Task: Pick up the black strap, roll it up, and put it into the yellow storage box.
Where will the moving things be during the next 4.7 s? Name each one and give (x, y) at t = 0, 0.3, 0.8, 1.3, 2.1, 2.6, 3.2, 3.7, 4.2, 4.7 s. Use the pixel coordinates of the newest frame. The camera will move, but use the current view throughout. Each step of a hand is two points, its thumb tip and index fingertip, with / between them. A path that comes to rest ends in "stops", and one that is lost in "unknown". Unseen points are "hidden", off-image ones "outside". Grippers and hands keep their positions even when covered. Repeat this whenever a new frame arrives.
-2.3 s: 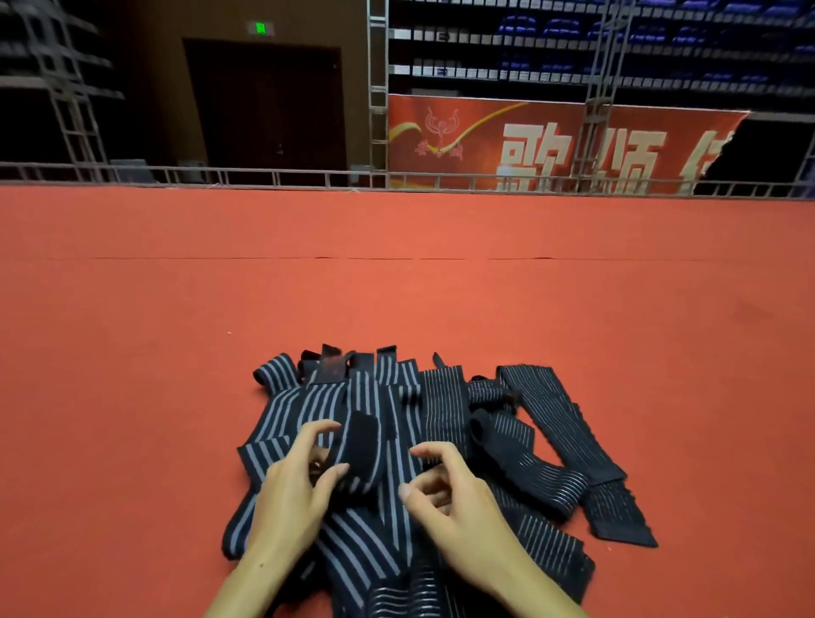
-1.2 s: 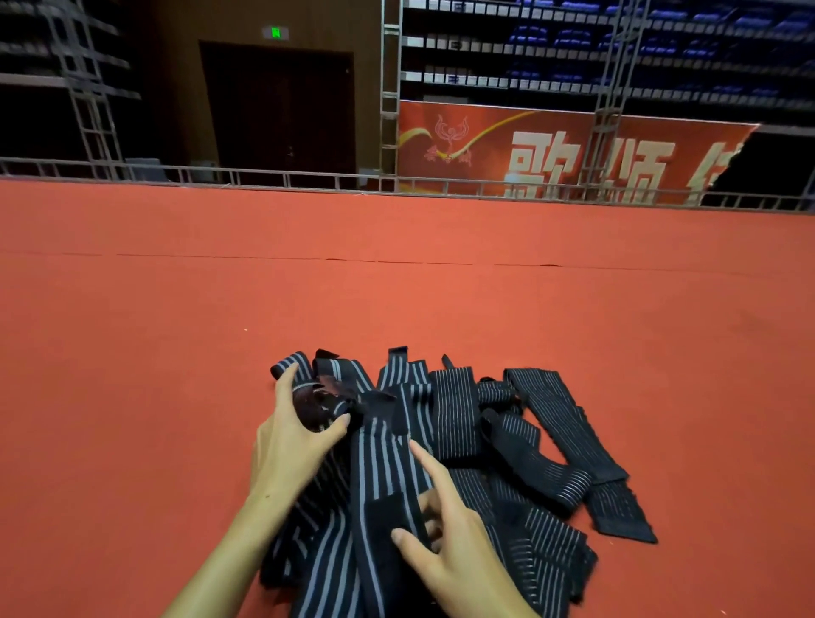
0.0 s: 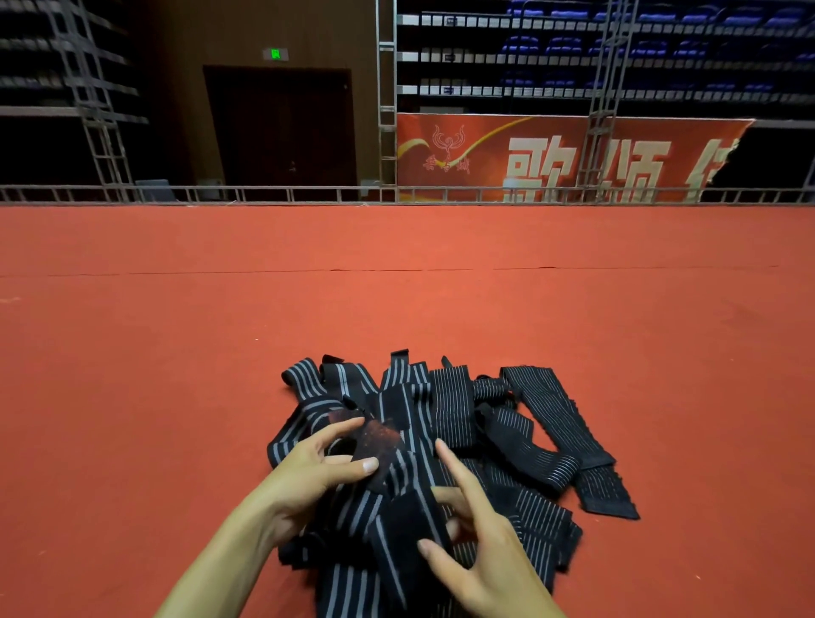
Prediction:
black straps with grey stripes (pair held together): (386, 503) (385, 500) (362, 479) (376, 467) (370, 475) (383, 450) (373, 410) (363, 421) (369, 418) (395, 420)
left hand: (378, 471)/(369, 424) (369, 456)/(377, 419) (373, 406)/(350, 331) (350, 449)/(333, 361) (353, 436)/(362, 401) (335, 394)/(358, 372) (350, 309)/(367, 296) (363, 332)/(378, 301) (342, 341)/(331, 264) (397, 426)/(357, 308)
right hand: (420, 539)/(443, 440) (430, 499)/(461, 407) (399, 463)/(412, 398) (406, 433)/(441, 367) (413, 458)/(421, 376) (413, 382)/(432, 309) (408, 387)/(437, 295) (377, 389)/(419, 293) (400, 365)/(437, 283) (392, 330)/(450, 258)

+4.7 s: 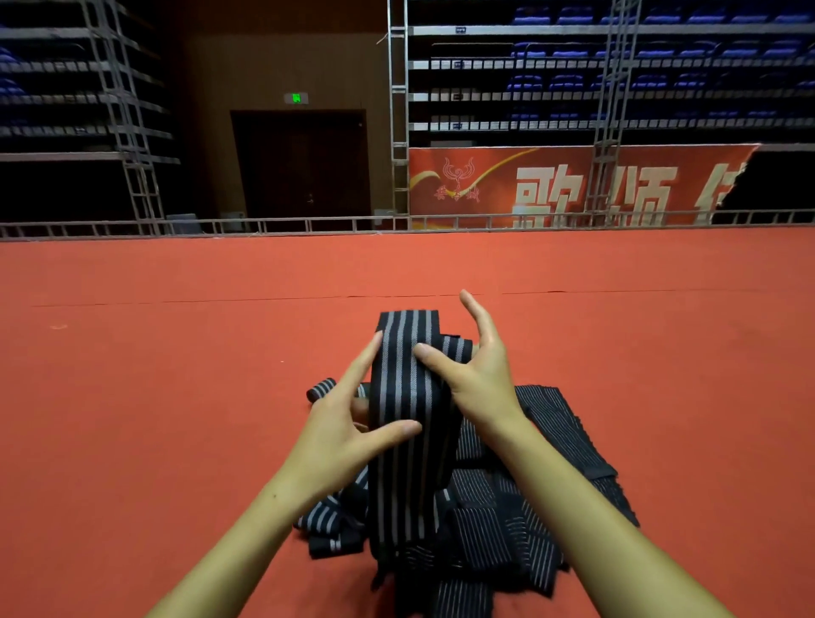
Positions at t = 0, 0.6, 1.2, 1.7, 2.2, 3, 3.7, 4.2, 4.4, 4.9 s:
black straps with grey stripes (pair held together): (411, 420) (397, 426) (396, 415) (401, 418) (401, 433) (396, 429) (394, 444) (425, 439) (416, 442) (426, 438)
left hand: (413, 424)/(381, 330) (386, 353)/(371, 298) (388, 358)/(374, 303) (377, 363)/(366, 323) (400, 362)/(383, 334) (404, 366)/(375, 313) (395, 378)/(385, 328) (374, 400)/(374, 317) (399, 392)/(392, 305) (402, 376)/(377, 311)
right hand: (408, 348)/(454, 289) (422, 369)/(441, 312) (435, 373)/(449, 315) (450, 368)/(473, 316) (427, 400)/(445, 338) (449, 429)/(464, 355) (418, 437)/(423, 357) (435, 379)/(473, 322) (422, 388)/(453, 330) (476, 355)/(490, 317)

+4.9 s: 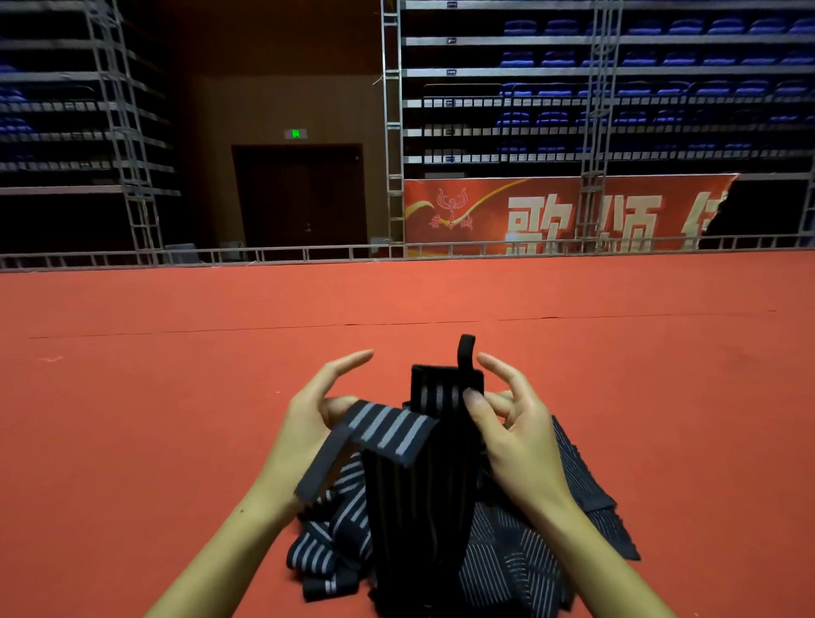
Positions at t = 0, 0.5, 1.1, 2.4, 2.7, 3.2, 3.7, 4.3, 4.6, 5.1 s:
black straps with grey stripes (pair held together): (420, 471) (414, 466) (429, 457) (401, 413) (398, 441) (390, 446) (373, 443) (395, 448) (388, 457) (388, 423)
left hand: (396, 410)/(372, 346) (404, 403)/(381, 354) (409, 402)/(396, 352) (377, 314)/(337, 262) (388, 359)/(342, 289) (390, 383)/(352, 302) (385, 379)/(351, 310) (401, 405)/(365, 325) (391, 386)/(364, 323) (381, 328)/(350, 271)
right hand: (468, 388)/(480, 350) (446, 386)/(459, 340) (449, 390)/(481, 335) (405, 338)/(441, 298) (399, 346)/(446, 302) (407, 390)/(450, 327) (399, 424)/(440, 352) (406, 413)/(452, 350) (400, 414)/(450, 342) (444, 366)/(485, 277)

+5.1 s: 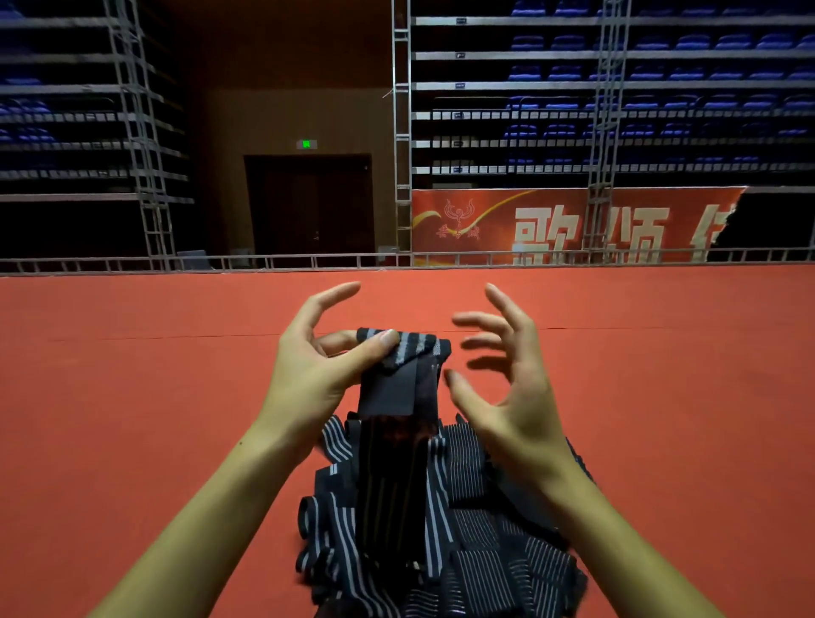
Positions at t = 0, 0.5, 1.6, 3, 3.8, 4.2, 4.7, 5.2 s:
black straps with grey stripes (pair held together): (399, 427) (400, 448) (408, 446) (408, 445) (417, 457) (413, 479) (410, 488) (408, 484)
left hand: (393, 337)/(365, 284) (389, 324)/(358, 269) (357, 304)/(321, 277) (415, 329)/(386, 266) (411, 353)/(421, 348) (414, 374)/(424, 355) (407, 375)/(412, 349) (410, 400)/(404, 359)
right hand: (452, 374)/(491, 291) (439, 360)/(483, 259) (447, 368)/(483, 310) (443, 331)/(460, 263) (444, 356)/(432, 345) (441, 381)/(441, 346) (435, 379)/(436, 372) (442, 394)/(443, 356)

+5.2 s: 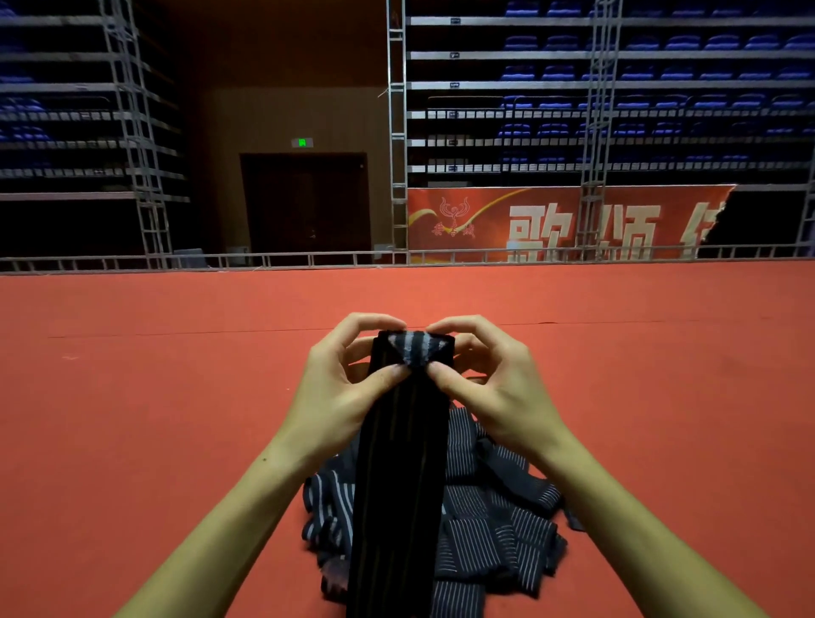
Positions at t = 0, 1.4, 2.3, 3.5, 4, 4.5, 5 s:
black straps with grey stripes (pair held together): (402, 440) outside outside outside outside outside outside
left hand: (404, 371)/(399, 337) (442, 531)/(407, 412) outside unknown
right hand: (431, 366)/(432, 333) (475, 499)/(485, 442) outside outside outside outside outside

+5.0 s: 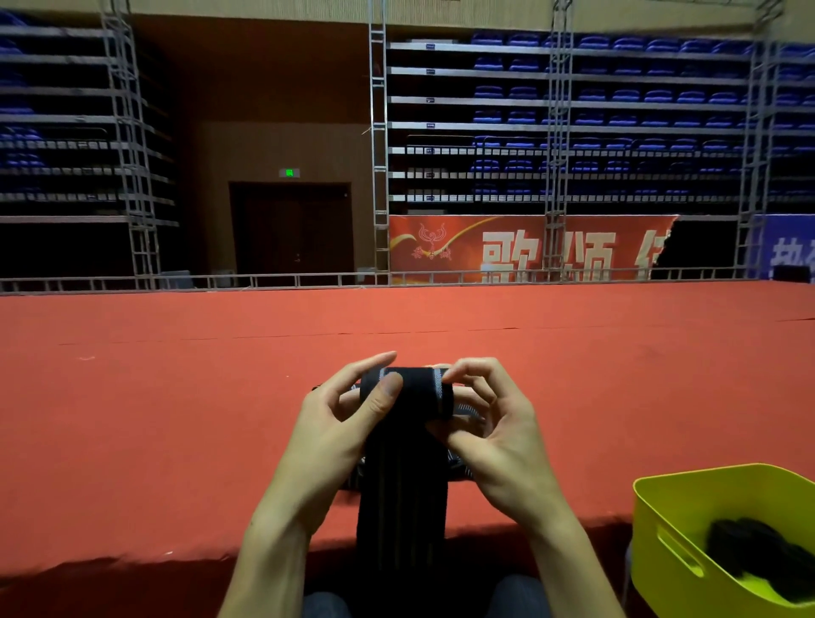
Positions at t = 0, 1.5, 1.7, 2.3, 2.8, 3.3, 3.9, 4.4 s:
black straps with grey stripes (pair held together): (406, 420) (413, 407) (416, 408) (421, 397) (411, 390) (425, 365) (542, 381) (705, 432)
left hand: (396, 378)/(402, 352) (396, 403)/(387, 363) (399, 410)/(393, 370) (385, 372)/(390, 360) (398, 391)/(393, 361) (409, 376)/(401, 336) (528, 396)/(519, 356) (694, 454)/(679, 414)
right hand: (435, 428)/(446, 390) (452, 405)/(443, 360) (440, 377)/(434, 365) (446, 400)/(447, 356) (435, 427)/(437, 347) (437, 385)/(445, 330) (557, 407)/(559, 354) (726, 459)/(714, 409)

